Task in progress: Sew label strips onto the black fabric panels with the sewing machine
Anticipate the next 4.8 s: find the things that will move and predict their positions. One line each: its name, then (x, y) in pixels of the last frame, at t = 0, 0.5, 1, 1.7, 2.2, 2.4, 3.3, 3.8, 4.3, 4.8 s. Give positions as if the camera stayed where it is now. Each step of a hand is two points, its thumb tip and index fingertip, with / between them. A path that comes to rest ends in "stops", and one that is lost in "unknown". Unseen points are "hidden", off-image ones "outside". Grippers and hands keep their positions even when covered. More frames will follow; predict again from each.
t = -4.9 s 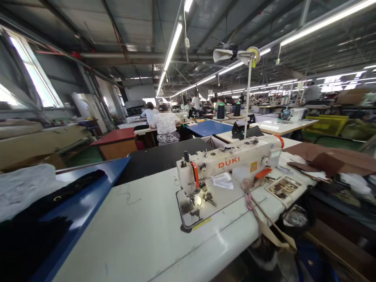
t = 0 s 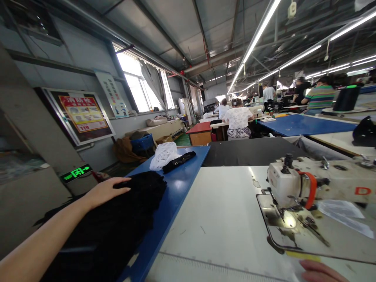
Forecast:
black fabric panel with zipper: (106, 208) hidden hidden (239, 227) (240, 223) (240, 218) (250, 230) (250, 227) (240, 225) (239, 222)
white label strip: hidden hidden hidden (339, 211) (339, 211) (340, 208) (338, 219) (289, 240) (281, 225) (278, 220)

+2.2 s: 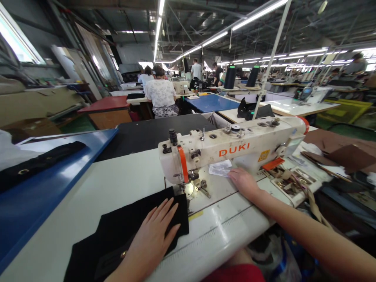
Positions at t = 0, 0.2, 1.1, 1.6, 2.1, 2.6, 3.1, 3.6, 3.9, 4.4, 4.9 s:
black fabric panel with zipper: (129, 234) (130, 227) (127, 242) (125, 241) (124, 239) (124, 236) (125, 235) (124, 234) (124, 234) (130, 229) (131, 228)
white label strip: (220, 172) (221, 170) (215, 182) (176, 226) (177, 208) (176, 204) (178, 203) (177, 203) (178, 203) (174, 200) (176, 199)
left hand: (177, 225)/(179, 204) (178, 221)/(178, 201) (176, 228)/(177, 211) (171, 235)/(175, 228) (174, 213)/(179, 213) (172, 211)/(180, 208) (174, 208)/(181, 207) (174, 209)/(182, 206) (177, 210)/(183, 206) (181, 214)/(184, 200) (185, 214)/(186, 199)
right hand: (230, 176)/(228, 179) (231, 173)/(229, 176) (224, 186)/(222, 190) (181, 225)/(182, 225) (182, 243)/(177, 229) (184, 238)/(179, 227) (185, 236)/(179, 227) (185, 235)/(179, 227) (187, 224)/(182, 221) (187, 203)/(187, 203) (189, 201)/(189, 201)

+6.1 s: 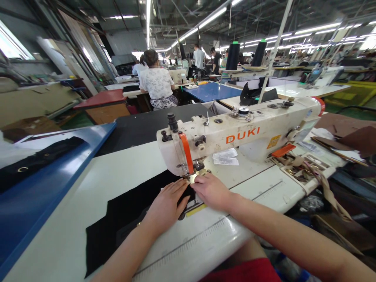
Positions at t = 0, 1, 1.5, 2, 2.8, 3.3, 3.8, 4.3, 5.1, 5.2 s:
black fabric panel with zipper: (138, 215) (125, 240) (116, 171) stops
black fabric panel with zipper: hidden hidden hidden hidden outside (119, 253) (131, 234) (131, 232) (126, 242) (125, 248)
white label strip: (178, 184) (170, 210) (144, 160) (145, 156) stops
white label strip: hidden hidden hidden hidden hidden hidden (223, 159) (224, 159) (225, 158) (214, 187)
left hand: (188, 197)/(189, 185) (136, 256)/(136, 225) (82, 192)/(82, 180) unknown
right hand: (195, 190)/(194, 191) (198, 209)/(191, 210) (198, 210)/(192, 209) (197, 211)/(191, 212) (198, 204)/(194, 209) (218, 180)/(211, 179) (233, 163)/(232, 165) (233, 161)/(235, 163) (231, 168)/(233, 172) (218, 192)/(223, 196)

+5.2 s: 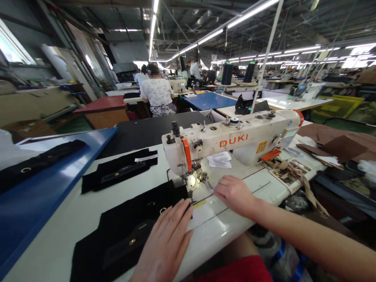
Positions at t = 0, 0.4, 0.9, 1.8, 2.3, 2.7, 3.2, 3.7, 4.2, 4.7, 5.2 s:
black fabric panel with zipper: (132, 233) (132, 236) (131, 234) (130, 230) (133, 228) (135, 220) (136, 220) (139, 213) stops
white label strip: (209, 186) (190, 213) (181, 200) (182, 199) (181, 199) (180, 193) (180, 193) (180, 187) (180, 185) stops
left hand: (188, 231)/(194, 208) (184, 230)/(191, 219) (177, 203)/(184, 203) (178, 206)/(186, 202) (184, 215)/(188, 199) (184, 207)/(187, 193) (184, 208)/(188, 193) (184, 200)/(188, 187) (184, 198)/(188, 186) (184, 199)/(188, 188) (184, 193)/(186, 183)
right hand: (212, 191)/(216, 195) (188, 222)/(195, 225) (190, 227)/(184, 223) (190, 226)/(185, 222) (191, 201)/(190, 200) (190, 195)/(192, 198) (191, 194)/(189, 195) (190, 191)/(191, 191) stops

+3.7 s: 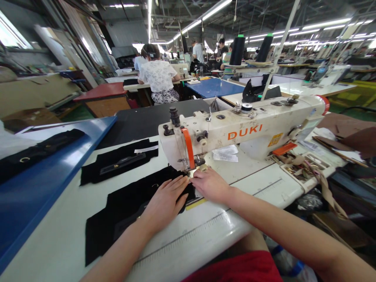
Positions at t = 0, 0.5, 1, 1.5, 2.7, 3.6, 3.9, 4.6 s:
black fabric panel with zipper: (138, 208) (138, 205) (137, 206) (137, 206) (104, 157) (117, 160) stops
white label strip: (182, 181) (182, 179) (181, 179) (181, 177) (131, 145) (144, 146) stops
left hand: (187, 194)/(191, 181) (187, 193)/(191, 180) (186, 194)/(191, 182) (187, 187)/(189, 177) (110, 166)/(115, 155) unknown
right hand: (193, 185)/(194, 185) (192, 183)/(194, 185) (193, 185)/(194, 186) (194, 183)/(196, 185) (195, 195)/(190, 199) (195, 202)/(191, 201) (196, 200)/(192, 201) (196, 195)/(195, 201)

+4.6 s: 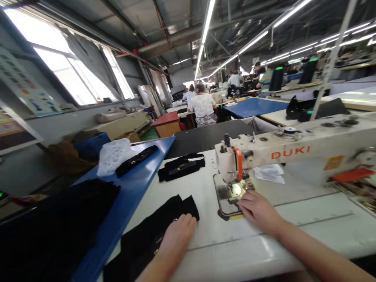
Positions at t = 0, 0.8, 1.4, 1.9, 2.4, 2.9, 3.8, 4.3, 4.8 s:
black fabric panel with zipper: (152, 237) (188, 212) (187, 213) (188, 213) (187, 214) (190, 214) stops
white label strip: hidden (266, 170) (267, 171) (270, 169) (273, 167) (242, 206) (220, 198) stops
left hand: (186, 222)/(192, 222) (227, 215)/(226, 215) (221, 212)/(221, 199) (221, 213)/(221, 199) (222, 212)/(222, 200) (227, 216)/(227, 197) (222, 201)/(227, 203) (224, 200)/(229, 201) (223, 200)/(229, 200)
right hand: (241, 204)/(239, 210) (278, 177)/(277, 181) (276, 175)/(277, 177) unknown

